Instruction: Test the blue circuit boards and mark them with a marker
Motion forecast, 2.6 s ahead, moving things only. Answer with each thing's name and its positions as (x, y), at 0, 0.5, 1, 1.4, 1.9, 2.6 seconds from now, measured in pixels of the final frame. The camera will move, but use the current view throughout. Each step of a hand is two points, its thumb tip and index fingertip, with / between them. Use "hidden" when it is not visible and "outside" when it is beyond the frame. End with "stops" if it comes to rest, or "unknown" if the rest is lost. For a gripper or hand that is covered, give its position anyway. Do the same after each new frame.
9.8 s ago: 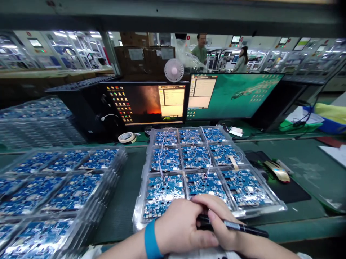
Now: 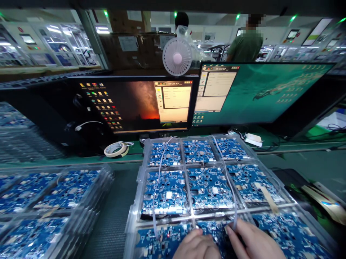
white test cable: hidden (230, 181) (237, 185) (261, 201) (273, 205) (294, 248)

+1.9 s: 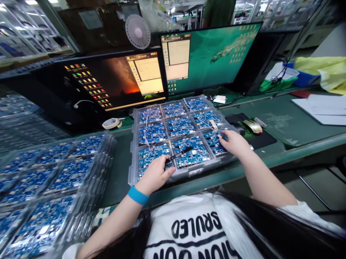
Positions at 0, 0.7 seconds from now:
white test cable: (203, 121) (198, 126)
right hand: (221, 138)/(220, 132) (201, 190)/(202, 183)

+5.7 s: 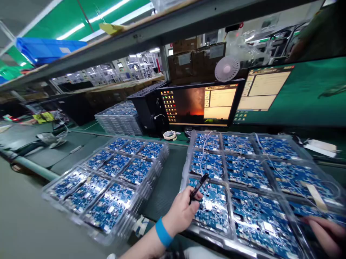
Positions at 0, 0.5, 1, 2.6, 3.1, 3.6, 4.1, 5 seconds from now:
black marker pen: (198, 189) (197, 187) (196, 187) (194, 170) (194, 170) (194, 170) (194, 170) (254, 250)
left hand: (198, 203)/(201, 197) (198, 200)/(201, 195) (199, 200)/(201, 195) (198, 179)/(199, 176) (197, 179)/(198, 176) (197, 179)/(199, 177) (197, 179)/(199, 177) (227, 251)/(219, 246)

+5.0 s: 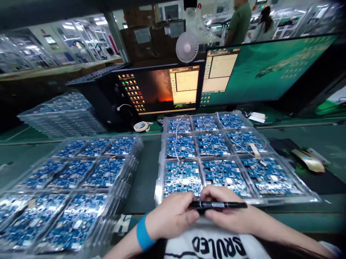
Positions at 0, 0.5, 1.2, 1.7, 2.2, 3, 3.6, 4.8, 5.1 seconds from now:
black marker pen: (219, 205) (228, 216) (220, 223) (218, 223) (211, 193) (215, 192) (213, 199) (195, 185) (193, 183)
left hand: (199, 215)/(195, 214) (207, 236)/(202, 212) (197, 232)/(192, 224) (191, 225)/(186, 221) (185, 221)/(184, 200) (189, 221)/(185, 195) (198, 236)/(194, 206) (191, 207)/(181, 185) (189, 202)/(180, 184)
right hand: (207, 213)/(202, 202) (208, 213)/(199, 208) (207, 229)/(193, 223) (205, 229)/(192, 222) (198, 186)/(192, 187) (206, 186)/(199, 190) (199, 190)/(188, 184) (173, 164)/(176, 158) (188, 156)/(190, 160)

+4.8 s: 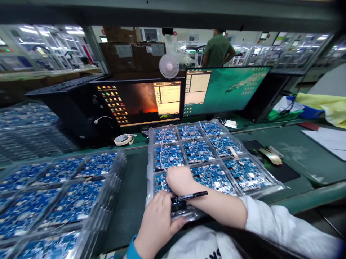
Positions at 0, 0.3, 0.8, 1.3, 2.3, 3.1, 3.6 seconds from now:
black marker pen: (189, 196) (187, 194) (182, 190) (209, 162) (229, 172) (209, 154) (215, 157)
blue circuit board: (247, 173) (247, 173) (247, 173) (247, 173) (248, 171) (252, 169) (255, 167)
white test cable: (161, 149) (166, 146) (172, 146) (179, 145) (180, 143) stops
left hand: (188, 222)/(175, 199) (185, 216)/(173, 198) (182, 211)/(171, 194) (209, 179)/(196, 180) (230, 186)/(214, 185) (212, 168)/(211, 175) (215, 169)/(217, 179)
right hand: (165, 178)/(166, 171) (179, 166)/(181, 170) (211, 165)/(213, 166) (255, 162)/(257, 161) (249, 158)/(251, 157) unknown

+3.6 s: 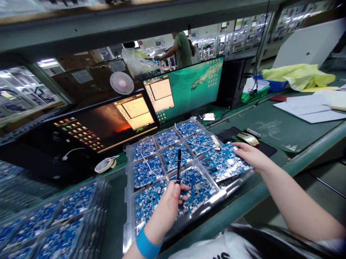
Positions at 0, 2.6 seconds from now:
black marker pen: (179, 167) (212, 146)
left hand: (177, 183)/(186, 189) (208, 156)/(216, 164)

